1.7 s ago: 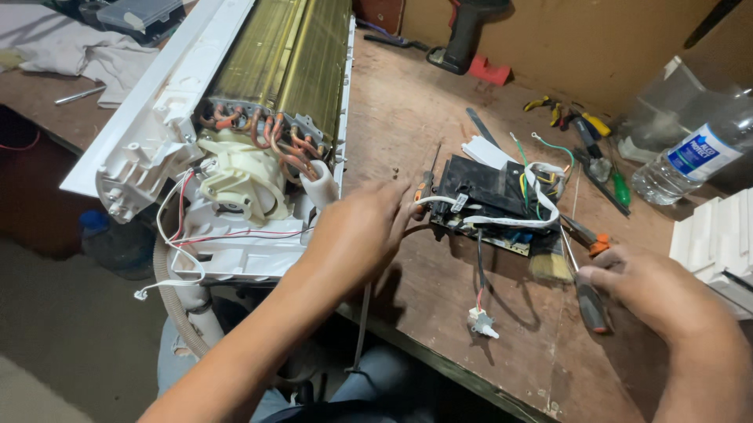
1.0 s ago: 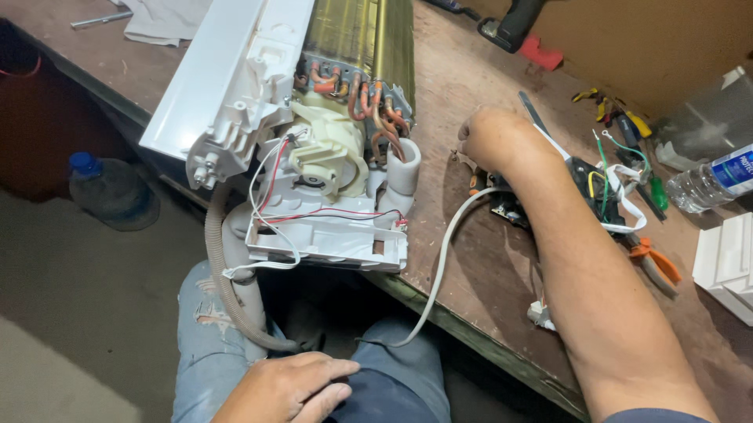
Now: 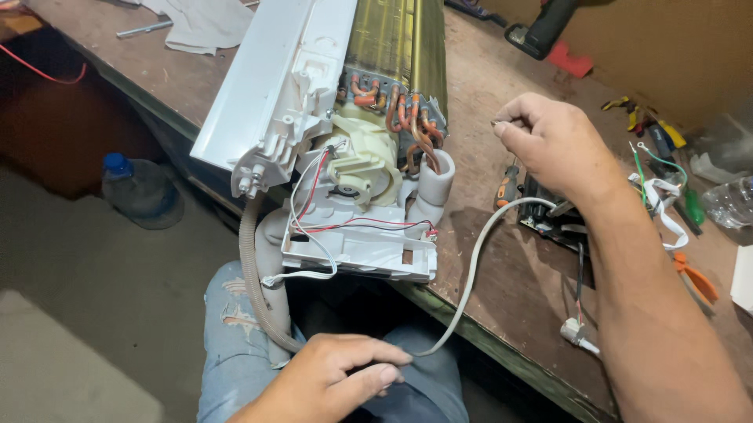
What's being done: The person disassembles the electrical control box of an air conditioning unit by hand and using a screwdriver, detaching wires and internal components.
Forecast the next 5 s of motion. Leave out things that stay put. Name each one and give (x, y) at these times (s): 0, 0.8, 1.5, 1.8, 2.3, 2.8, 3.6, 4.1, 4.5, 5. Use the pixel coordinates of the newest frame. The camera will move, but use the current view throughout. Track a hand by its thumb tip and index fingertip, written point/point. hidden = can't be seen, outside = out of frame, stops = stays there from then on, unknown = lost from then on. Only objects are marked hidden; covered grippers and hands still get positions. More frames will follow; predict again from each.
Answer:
small metal screw: (494, 122) (462, 124) (446, 110) (445, 114) stops
left hand: (394, 378)/(409, 369) (454, 222)/(470, 256) (395, 285)/(403, 322) (388, 284)/(399, 321) stops
right hand: (502, 138)/(500, 139) (478, 135)/(470, 135) (459, 125)/(453, 123) (459, 122)/(455, 123) (458, 123)/(452, 123) stops

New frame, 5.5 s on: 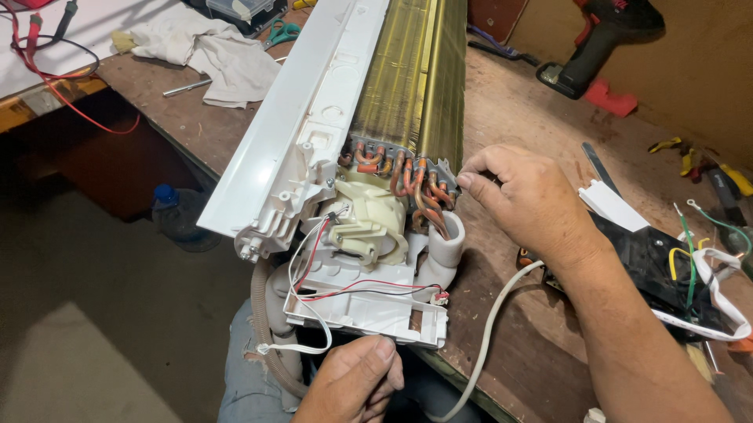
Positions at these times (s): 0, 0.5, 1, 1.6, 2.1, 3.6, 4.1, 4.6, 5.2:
small metal screw: hidden hidden hidden hidden hidden hidden hidden (384, 322) (438, 191)
left hand: (390, 346)/(398, 388) (389, 347)/(398, 389) (390, 347)/(399, 389) (388, 348)/(398, 389) (387, 347)/(398, 387) (376, 338)/(403, 336) (336, 319)/(406, 288) (386, 333)/(403, 338) (411, 394)/(432, 392)
right hand: (465, 183)/(468, 188) (467, 188)/(463, 183) (465, 183)/(467, 188) (465, 187)/(460, 183) (466, 188)/(461, 182) (446, 294)/(448, 282) (382, 356)/(406, 358) (393, 331)/(398, 327) (440, 205)/(439, 203)

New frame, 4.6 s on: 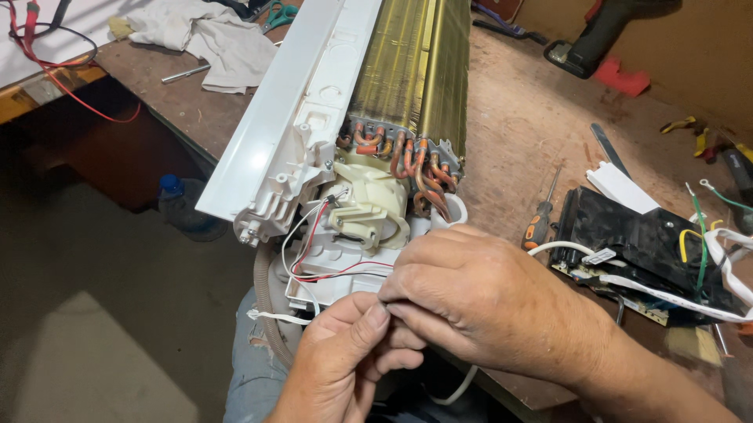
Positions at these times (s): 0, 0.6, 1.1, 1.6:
small metal screw: (384, 304) (438, 172) (443, 144) (450, 143)
left hand: (386, 317)/(404, 321) (411, 376)/(433, 374) (307, 379)/(321, 380) (292, 379)/(300, 397)
right hand: (390, 312)/(396, 309) (440, 186)/(439, 185) (452, 157)/(448, 156) (461, 156)/(456, 150)

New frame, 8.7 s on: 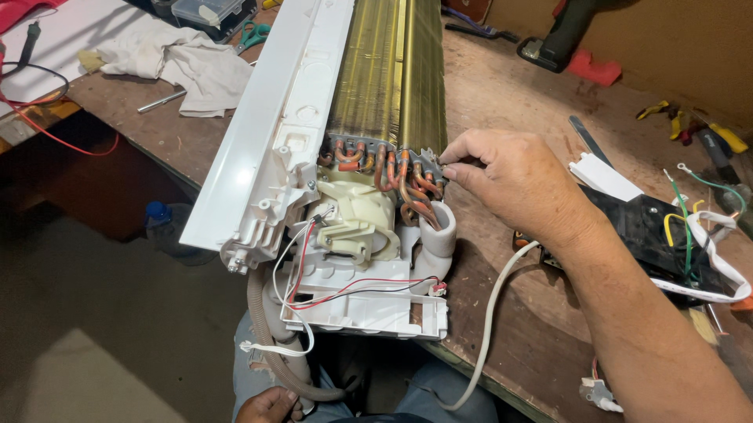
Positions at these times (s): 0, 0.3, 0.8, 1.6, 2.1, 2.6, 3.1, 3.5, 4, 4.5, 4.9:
small metal screw: (441, 166) (440, 166) (443, 163) (439, 159) (442, 166) (440, 163) (431, 155) (431, 154) (426, 158) hidden hidden
right hand: (452, 176)/(446, 174) (450, 176)/(449, 177) (453, 172)/(453, 178) (447, 170)/(458, 182) (449, 175)/(450, 174) (450, 174)/(449, 171) (440, 164)/(438, 164) (438, 163)/(438, 164) (435, 169)/(438, 162) (398, 217)/(411, 193) (399, 210)/(413, 197)

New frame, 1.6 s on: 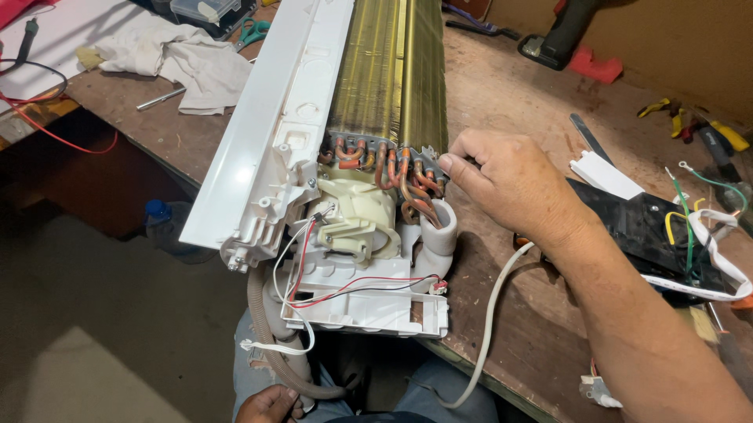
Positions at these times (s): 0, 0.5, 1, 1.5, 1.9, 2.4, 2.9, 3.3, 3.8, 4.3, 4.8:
right hand: (448, 167)/(459, 179) (450, 172)/(451, 172) (451, 172)/(451, 168) (441, 162)/(439, 161) (439, 161)/(439, 162) (436, 166)/(440, 160) (398, 215)/(412, 191) (400, 207)/(414, 194) (400, 202)/(416, 197) (401, 202)/(422, 202) (397, 220)/(404, 184)

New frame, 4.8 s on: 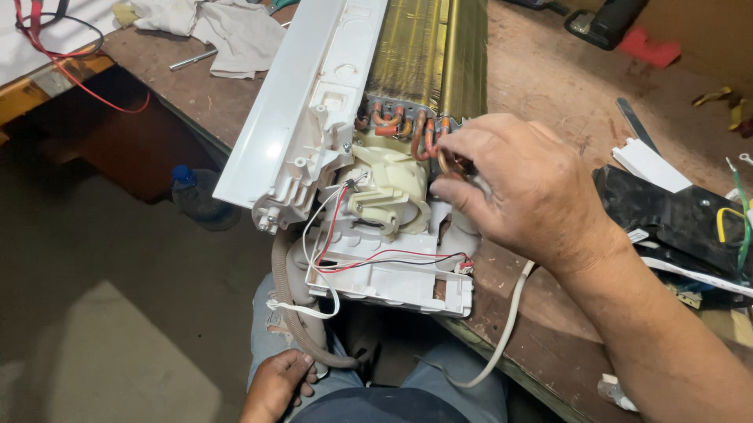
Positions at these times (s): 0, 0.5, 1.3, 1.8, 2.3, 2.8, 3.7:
right hand: (434, 189)/(444, 151) (407, 207)/(422, 177) (427, 185)/(427, 183) (413, 202)/(428, 189) (416, 203)/(427, 190) (422, 198)/(424, 193) (428, 207)/(426, 203)

